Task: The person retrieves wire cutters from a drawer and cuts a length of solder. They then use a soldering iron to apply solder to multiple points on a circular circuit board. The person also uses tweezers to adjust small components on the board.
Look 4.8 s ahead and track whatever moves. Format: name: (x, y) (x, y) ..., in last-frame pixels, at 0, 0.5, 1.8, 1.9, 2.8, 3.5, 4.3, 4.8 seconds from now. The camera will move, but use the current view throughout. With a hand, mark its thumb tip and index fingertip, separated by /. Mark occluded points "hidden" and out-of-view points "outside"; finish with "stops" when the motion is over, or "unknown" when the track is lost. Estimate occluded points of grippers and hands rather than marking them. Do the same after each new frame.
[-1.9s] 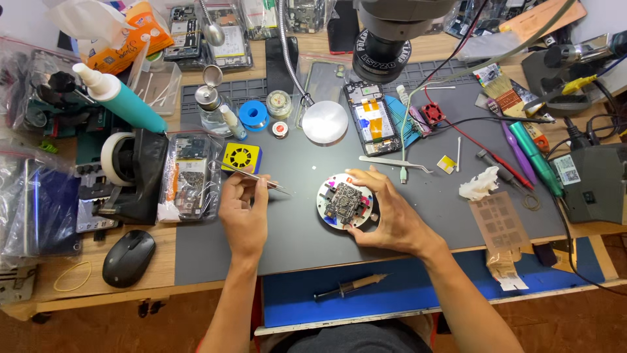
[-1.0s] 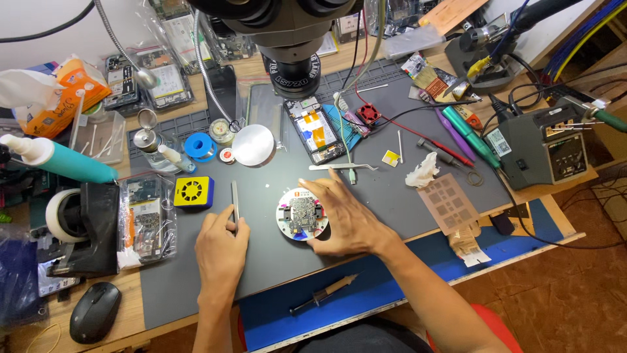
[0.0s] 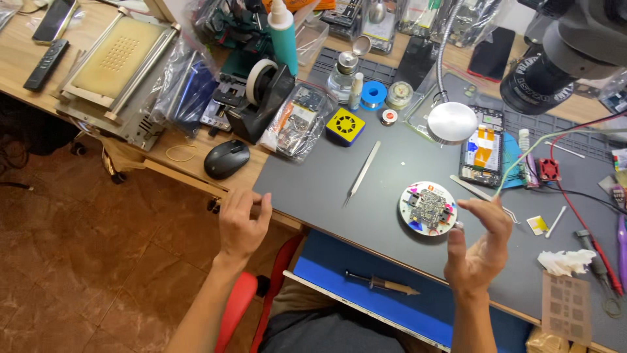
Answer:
white wooden tool drawer: (211, 188) (216, 193) (216, 242) (213, 240) (220, 240) (216, 201) (221, 192) (221, 192)
small green solder wick spool: hidden hidden hidden hidden (171, 189) (194, 214) (380, 276) (412, 274)
left hand: (267, 195)/(259, 206) (253, 224)/(256, 208) (181, 204)/(186, 196) (177, 204)/(201, 181) (165, 191)/(166, 181) (194, 200)/(198, 198) (391, 279)/(393, 278) (421, 271)/(421, 272)
right hand: (457, 228)/(469, 209) (274, 235)/(274, 216) (218, 310)/(241, 311) (215, 311)/(238, 313) (223, 320)/(234, 306) (261, 230)/(272, 236) (412, 274)/(412, 277) (428, 291)/(429, 280)

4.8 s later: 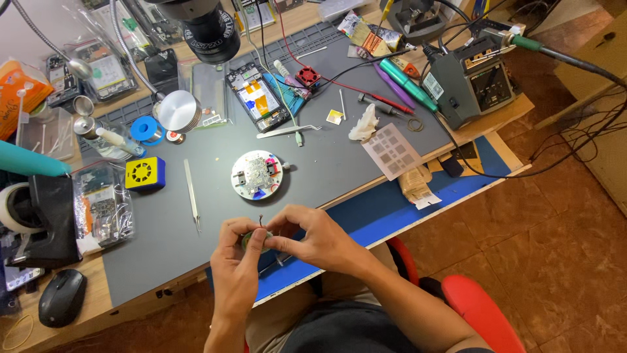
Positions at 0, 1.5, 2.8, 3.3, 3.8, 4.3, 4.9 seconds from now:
white wooden tool drawer: (118, 316) (118, 316) outside outside outside outside (100, 336)
small green solder wick spool: (254, 240) hidden (304, 169) stops
blue-handled wire cutters: hidden hidden hidden outside outside (109, 332) (281, 206)
left hand: (260, 232)/(263, 231) (128, 304)/(131, 324) (167, 330)/(177, 323) outside/(106, 349) outside outside (131, 305)/(121, 299)
right hand: (265, 243)/(266, 233) (256, 183)/(247, 180) outside outside outside (120, 337)/(117, 338) (263, 218)/(278, 196)

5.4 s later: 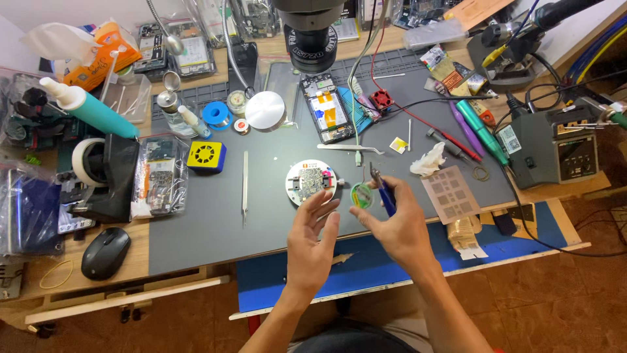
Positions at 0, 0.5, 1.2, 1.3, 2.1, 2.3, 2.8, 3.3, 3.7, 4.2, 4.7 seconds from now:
small green solder wick spool: (362, 195) (344, 221) (336, 225) (337, 226) (360, 240) (348, 240) (331, 236) (322, 230) (328, 228) (310, 238) (310, 238)
blue-handled wire cutters: (384, 193) (376, 221) (374, 224) (376, 225) (409, 186) (408, 173) (415, 173) stops
left hand: (335, 217)/(326, 193) (345, 201)/(350, 196) (348, 206)/(353, 203) (349, 207)/(356, 205) (367, 219)/(373, 216) (346, 225)/(352, 208) (337, 227)/(330, 197) (337, 227)/(341, 222) (340, 226)/(343, 211) (330, 219)/(333, 225) (333, 220)/(335, 219)
right hand: (353, 210)/(374, 184) (351, 231)/(359, 207) (367, 229)/(363, 210) (369, 228)/(362, 213) (395, 184)/(416, 173) (392, 171)/(419, 153) (345, 215)/(342, 216) (342, 208)/(345, 216) (349, 203)/(351, 215) (338, 210)/(340, 215) (338, 210)/(341, 217)

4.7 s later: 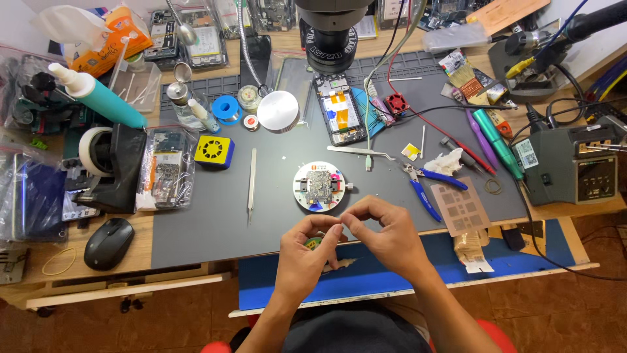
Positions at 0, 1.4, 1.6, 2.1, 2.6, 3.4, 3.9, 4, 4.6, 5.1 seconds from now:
small green solder wick spool: (315, 244) (309, 236) (308, 236) (308, 237) (316, 234) (387, 227) (347, 230) (342, 229) (311, 224) (280, 224)
left hand: (340, 227)/(342, 227) (332, 219)/(334, 227) (330, 219)/(331, 229) (330, 223)/(332, 231) (327, 223)/(333, 226) (395, 221)/(400, 213) (360, 222)/(360, 225) (359, 220)/(357, 227) (321, 213)/(324, 217) (280, 203)/(280, 202)
right hand: (346, 218)/(348, 225) (344, 209)/(338, 214) (342, 214)/(337, 216) (344, 210)/(344, 220) (384, 197)/(375, 188) (581, 187)/outside (425, 204)/(421, 199) (401, 213)/(395, 209) (428, 195)/(420, 193) outside

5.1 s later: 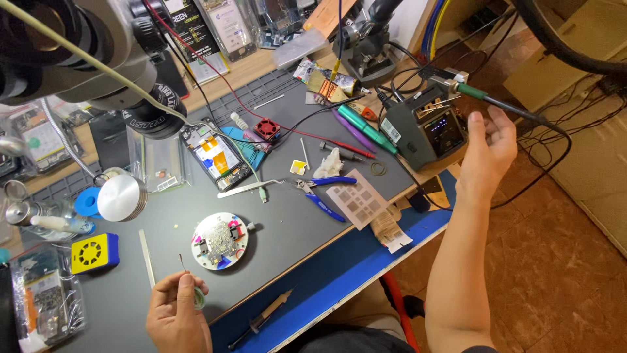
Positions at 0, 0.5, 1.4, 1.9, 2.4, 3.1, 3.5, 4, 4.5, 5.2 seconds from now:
small green solder wick spool: (193, 297) (254, 269) (288, 235) (289, 235) (287, 235) (289, 235) (288, 235) (288, 234) (199, 297) (203, 291)
soldering iron with green grip: (485, 97) (517, 112) (509, 124) (490, 125) (487, 115) (493, 118) (488, 113) (506, 120) (411, 167) (256, 244)
left hand: (184, 276)/(185, 275) (256, 253)/(255, 250) (298, 220)/(295, 218) (299, 220)/(298, 220) (299, 221)/(297, 219) (302, 223)/(300, 221) (301, 223)/(300, 221) (300, 224)/(298, 220) (211, 275)/(209, 274) (212, 270)/(206, 273)
right hand: (477, 115)/(492, 108) (528, 105)/(520, 111) (511, 115)/(502, 119) (470, 125)/(474, 115) (485, 103)/(476, 123) (470, 118)/(471, 111) (487, 108)/(484, 111) (509, 110)/(503, 114) unknown

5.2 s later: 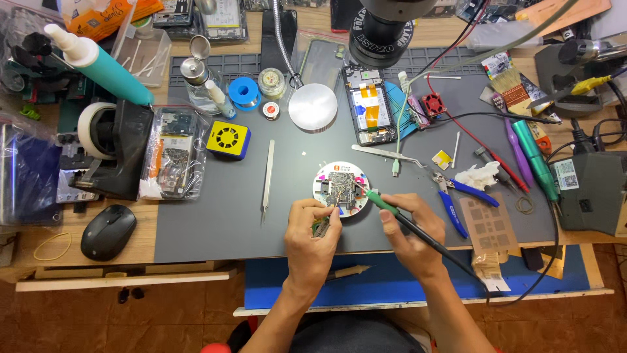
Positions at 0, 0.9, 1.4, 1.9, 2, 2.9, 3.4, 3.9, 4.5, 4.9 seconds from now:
soldering iron with green grip: (394, 213) (376, 219) stops
right hand: (385, 212)/(386, 199) (368, 220)/(369, 208) (366, 219)/(366, 208) (365, 220)/(364, 207) (365, 220)/(364, 207) (364, 220)/(365, 207) (365, 219)/(364, 206) (365, 219)/(365, 206) (373, 217)/(373, 208) (371, 217)/(371, 207)

